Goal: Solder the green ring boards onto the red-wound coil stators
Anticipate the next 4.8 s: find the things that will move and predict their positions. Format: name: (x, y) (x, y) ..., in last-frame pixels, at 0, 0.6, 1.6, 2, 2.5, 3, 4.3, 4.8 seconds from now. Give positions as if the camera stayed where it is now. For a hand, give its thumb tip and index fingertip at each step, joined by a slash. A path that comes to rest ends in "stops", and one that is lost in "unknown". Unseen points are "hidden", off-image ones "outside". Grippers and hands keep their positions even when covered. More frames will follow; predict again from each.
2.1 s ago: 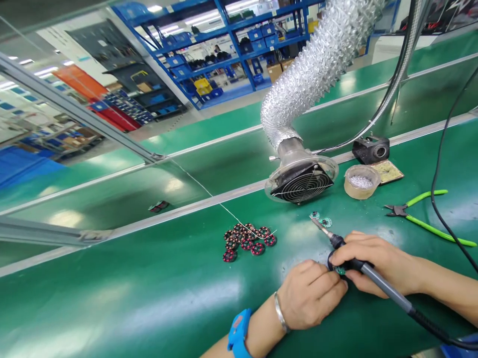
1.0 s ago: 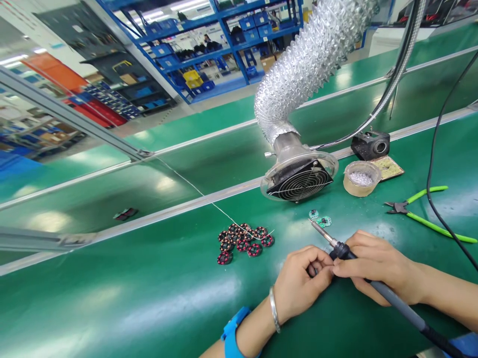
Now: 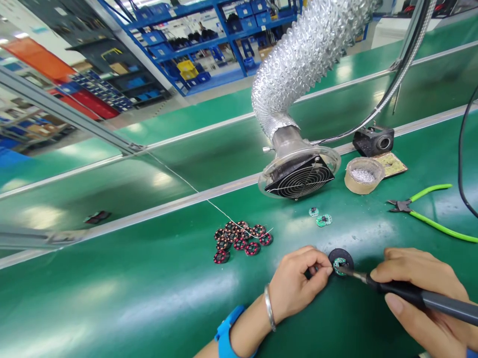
soldering iron: (411, 292) (410, 295) (373, 271) (363, 272) (367, 279) (368, 282) (411, 296) (417, 289)
left hand: (328, 270)/(330, 277) (328, 271)/(333, 278) (327, 271)/(331, 279) (334, 278)/(339, 281) (342, 275)/(331, 278) (335, 273)/(329, 278) (332, 278)/(332, 280) (336, 280)/(331, 275)
right hand: (390, 297)/(374, 287) (389, 293)/(373, 289) (355, 269)/(339, 259) (350, 270)/(331, 267) (355, 275)/(332, 273) (356, 275)/(334, 272) (388, 291)/(372, 293) (399, 292)/(378, 281)

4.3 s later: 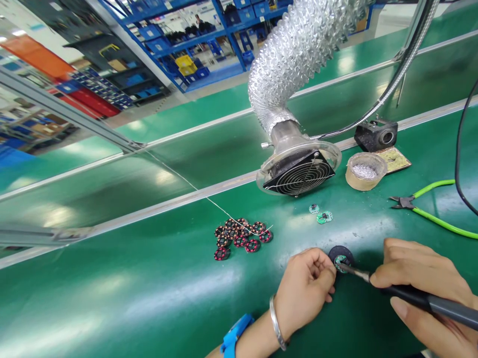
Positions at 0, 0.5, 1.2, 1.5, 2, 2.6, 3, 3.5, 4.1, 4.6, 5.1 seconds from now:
soldering iron: (415, 296) (421, 289) (369, 270) (369, 270) (372, 281) (370, 281) (406, 287) (404, 288) (412, 281) (368, 276) (375, 272)
left hand: (333, 276)/(333, 277) (336, 277)/(332, 272) (340, 277)/(333, 258) (335, 274)/(337, 283) (335, 274)/(336, 280) (329, 271)/(330, 279) (329, 277)/(332, 281) (328, 276)/(332, 280) (329, 275)/(331, 282) (330, 273)/(332, 280) (335, 270)/(337, 267)
right hand: (390, 290)/(373, 293) (401, 291)/(380, 280) (348, 266)/(336, 257) (351, 266)/(335, 258) (355, 273)/(337, 273) (353, 273)/(333, 270) (393, 293)/(371, 284) (391, 291)/(372, 291) (396, 284)/(376, 276) (352, 269)/(335, 267) (355, 269)/(341, 263)

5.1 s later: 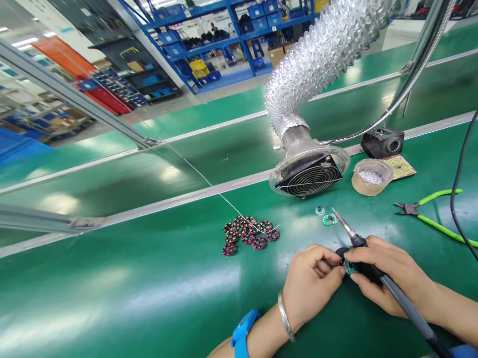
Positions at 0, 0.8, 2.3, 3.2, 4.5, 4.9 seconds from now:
soldering iron: (379, 272) (378, 265) (378, 260) (386, 272) (389, 262) (383, 251)
stator with green ring board: (349, 266) (347, 275) (345, 306) stops
red-wound coil stator: (273, 235) (273, 235) (344, 259) (346, 260) (352, 265) (352, 265)
green ring board: (332, 219) (332, 219) (332, 219) (332, 219) (349, 238) (350, 241)
round black holding fixture: (344, 259) (343, 257) (348, 264) (348, 263) (351, 268) (351, 268)
left hand: (340, 271)/(342, 268) (358, 295)/(349, 293) (348, 269)/(348, 258) (334, 261)/(342, 262) (364, 248)/(347, 250) (338, 250)/(347, 248)
right hand: (360, 270)/(347, 262) (365, 261)/(347, 254) (370, 257)/(352, 246) (366, 274)/(360, 270) (363, 248)/(355, 243) (363, 249)/(350, 240)

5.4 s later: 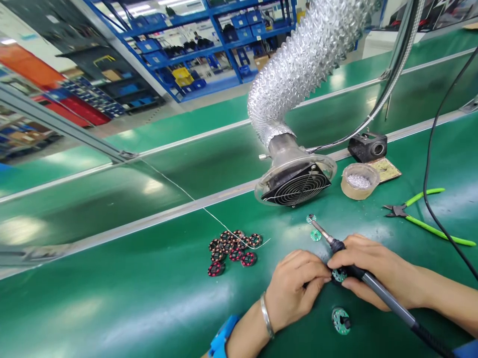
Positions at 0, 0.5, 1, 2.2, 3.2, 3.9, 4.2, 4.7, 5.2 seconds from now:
soldering iron: (361, 271) (361, 273) (366, 281) (371, 275) (402, 306) (401, 305) (407, 299) (364, 281) (366, 283)
left hand: (325, 274)/(333, 280) (333, 279)/(335, 280) (329, 277)/(330, 280) (327, 274)/(330, 278) (328, 274)/(331, 277) (328, 274)/(330, 277) (328, 274)/(330, 276) (329, 279)/(332, 281) (338, 279)/(332, 284)
right hand: (348, 277)/(331, 270) (350, 273)/(330, 273) (350, 275)/(333, 277) (354, 266)/(334, 263) (387, 303)/(368, 299) (388, 300)/(367, 298) (400, 295)/(380, 293) (348, 270)/(327, 269) (350, 275)/(330, 274)

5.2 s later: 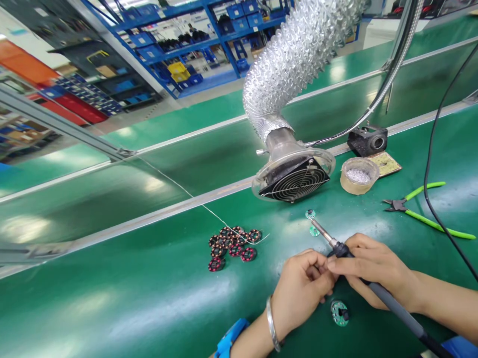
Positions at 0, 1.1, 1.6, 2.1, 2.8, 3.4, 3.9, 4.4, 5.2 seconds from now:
soldering iron: (364, 276) (408, 293) (405, 295) (414, 292) (372, 266) (370, 278) (379, 271) (409, 293) (405, 296)
left hand: (337, 273)/(331, 278) (330, 274)/(328, 282) (330, 273)/(328, 282) (329, 273)/(328, 281) (342, 274)/(340, 265) (337, 272)/(335, 279) (331, 272)/(331, 284) stops
right hand: (348, 270)/(328, 268) (392, 296)/(373, 292) (391, 295)/(371, 297) (400, 296)/(379, 289) (350, 260)/(338, 256) (353, 270)/(336, 273) (360, 267)/(340, 261) (396, 296)/(374, 292) (387, 290)/(371, 294)

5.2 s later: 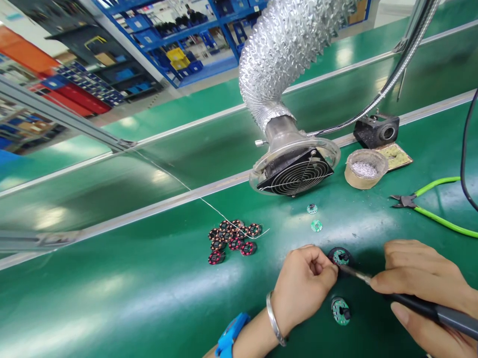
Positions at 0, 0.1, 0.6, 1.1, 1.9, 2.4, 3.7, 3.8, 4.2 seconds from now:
soldering iron: (415, 303) (417, 302) (415, 301) (415, 302) (421, 295) (395, 268) (373, 266) stops
left hand: (334, 269)/(331, 278) (334, 269)/(331, 278) (334, 270)/(332, 278) (334, 271)/(332, 279) (333, 270)/(331, 276) (333, 271)/(333, 275) (339, 269)/(335, 259) (336, 268)/(332, 261) (336, 271)/(341, 264)
right hand: (393, 295)/(375, 299) (397, 296)/(379, 297) (393, 294)/(375, 299) (395, 294)/(376, 299) (407, 298)/(383, 289) (370, 261)/(352, 252) (353, 267)/(338, 257) stops

